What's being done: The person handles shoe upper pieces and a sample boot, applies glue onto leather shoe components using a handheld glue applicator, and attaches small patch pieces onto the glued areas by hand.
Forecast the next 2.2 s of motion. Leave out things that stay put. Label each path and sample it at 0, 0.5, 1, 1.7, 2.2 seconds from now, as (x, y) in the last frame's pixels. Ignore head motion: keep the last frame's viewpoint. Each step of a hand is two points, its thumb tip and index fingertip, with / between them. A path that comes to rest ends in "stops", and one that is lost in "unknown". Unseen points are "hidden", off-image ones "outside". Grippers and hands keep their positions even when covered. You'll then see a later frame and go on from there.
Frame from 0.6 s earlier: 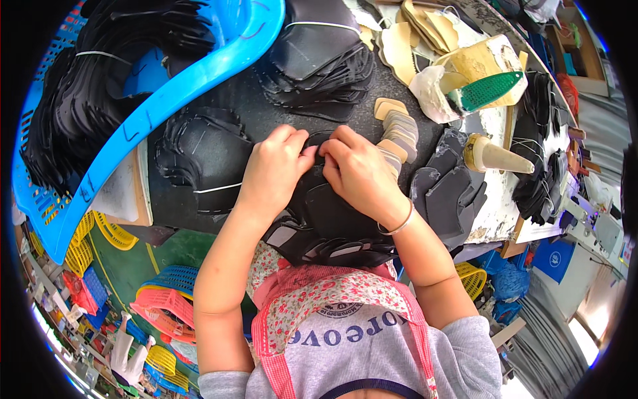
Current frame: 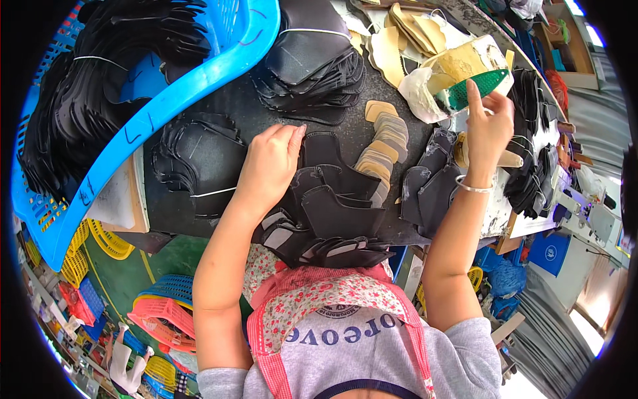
green glue brush: (473, 90) (483, 120) (353, 157) (413, 137) (480, 91)
left hand: (302, 138)/(297, 138) (307, 139)/(303, 137) (330, 186)/(323, 173) (333, 192)/(323, 166) (340, 186)/(322, 156)
right hand: (471, 85)/(487, 93) (483, 122)/(482, 131) (327, 165)/(349, 141) (388, 129)/(408, 121) (473, 104)/(500, 111)

